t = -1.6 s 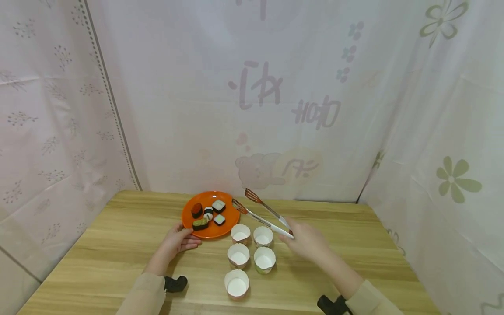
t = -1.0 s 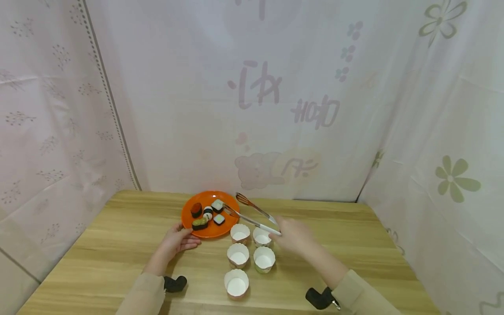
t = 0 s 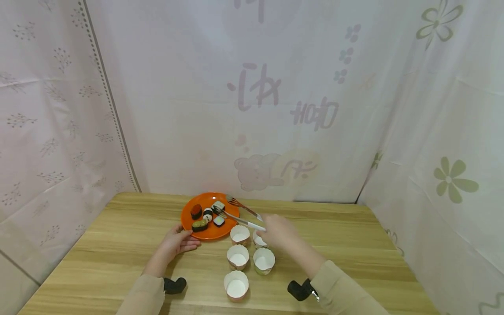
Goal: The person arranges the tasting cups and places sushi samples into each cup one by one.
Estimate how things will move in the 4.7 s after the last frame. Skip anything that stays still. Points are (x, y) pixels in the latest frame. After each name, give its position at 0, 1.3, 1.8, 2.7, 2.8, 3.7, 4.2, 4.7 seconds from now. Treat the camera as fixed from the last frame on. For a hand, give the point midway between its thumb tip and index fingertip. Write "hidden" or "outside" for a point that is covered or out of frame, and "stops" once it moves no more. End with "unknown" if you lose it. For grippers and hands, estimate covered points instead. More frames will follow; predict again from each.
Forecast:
metal tongs with white handles: (240, 215) (237, 215) (236, 214) (238, 216) (238, 216) (243, 214) (246, 214) (251, 216)
right hand: (267, 226) (262, 225) (261, 226) (261, 224) (262, 223) (268, 223) (271, 224) (277, 227)

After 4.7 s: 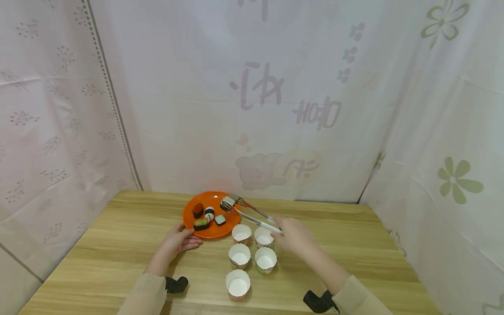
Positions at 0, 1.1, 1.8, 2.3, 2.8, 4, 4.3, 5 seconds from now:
metal tongs with white handles: (253, 215) (265, 223) (269, 229) (273, 234) stops
larger square sushi roll: (228, 204) (236, 209) (240, 214) (242, 219) (242, 226) (242, 229) (241, 230) (242, 235)
right hand: (279, 226) (293, 235) (300, 241) (303, 246) (304, 250) stops

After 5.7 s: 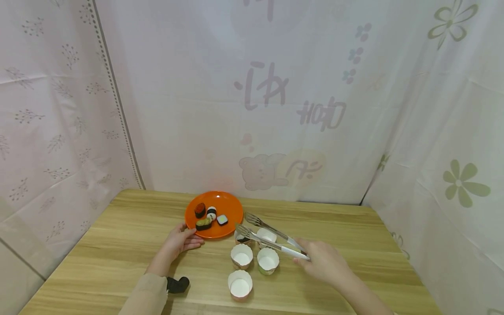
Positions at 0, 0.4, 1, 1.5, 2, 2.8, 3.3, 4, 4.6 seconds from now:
metal tongs with white handles: (272, 237) (270, 235) (264, 232) (259, 229) (254, 229) (248, 230) (246, 229) (243, 228) (241, 227)
right hand: (302, 251) (298, 247) (292, 243) (287, 241) (282, 242) (273, 242) (269, 242) stops

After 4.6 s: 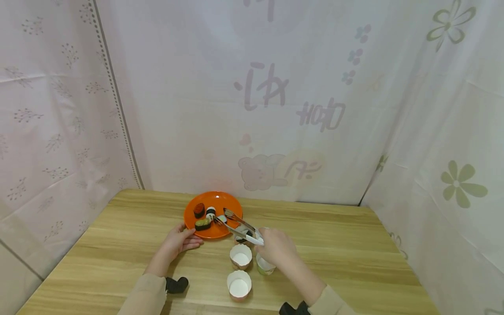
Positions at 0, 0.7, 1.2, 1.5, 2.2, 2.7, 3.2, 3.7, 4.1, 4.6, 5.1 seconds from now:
metal tongs with white handles: (240, 227) (240, 228) (240, 227) (240, 228) (240, 227) (240, 226) (242, 226) (244, 225) (247, 226) (252, 227) (258, 230)
small square sushi roll with green center: (222, 220) (222, 220) (222, 220) (222, 219) (221, 219) (221, 217) (222, 216) (223, 215) (224, 214) (227, 215) (233, 215)
right hand: (265, 241) (264, 241) (265, 243) (265, 244) (264, 242) (264, 241) (266, 240) (269, 239) (271, 238) (277, 241) (284, 243)

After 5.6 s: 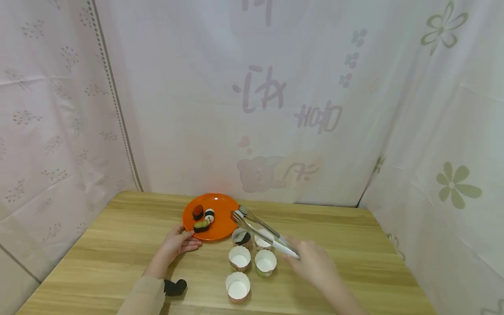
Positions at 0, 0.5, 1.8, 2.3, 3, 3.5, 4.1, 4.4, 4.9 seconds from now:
metal tongs with white handles: (265, 233) (270, 235) (290, 246) (292, 250) (293, 253) (292, 253) (293, 251) stops
small square sushi roll with green center: (239, 215) (243, 217) (263, 227) (265, 231) (265, 234) (265, 235) (259, 242) stops
right hand: (291, 248) (296, 252) (320, 265) (322, 270) stops

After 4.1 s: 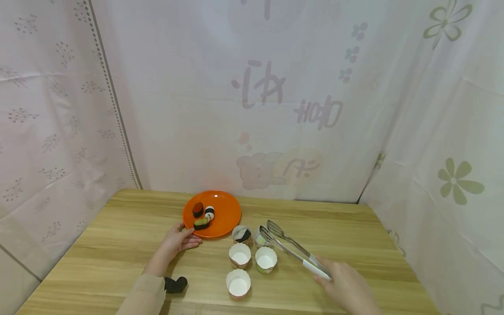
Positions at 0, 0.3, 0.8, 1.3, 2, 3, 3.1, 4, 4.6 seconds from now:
metal tongs with white handles: (293, 249) (293, 248) (293, 246) (290, 242) (285, 236) (270, 222) (269, 221) (260, 219) (253, 219)
right hand: (323, 269) (323, 269) (322, 266) (320, 260) (313, 254) (297, 238) (296, 236) (288, 234) (277, 232)

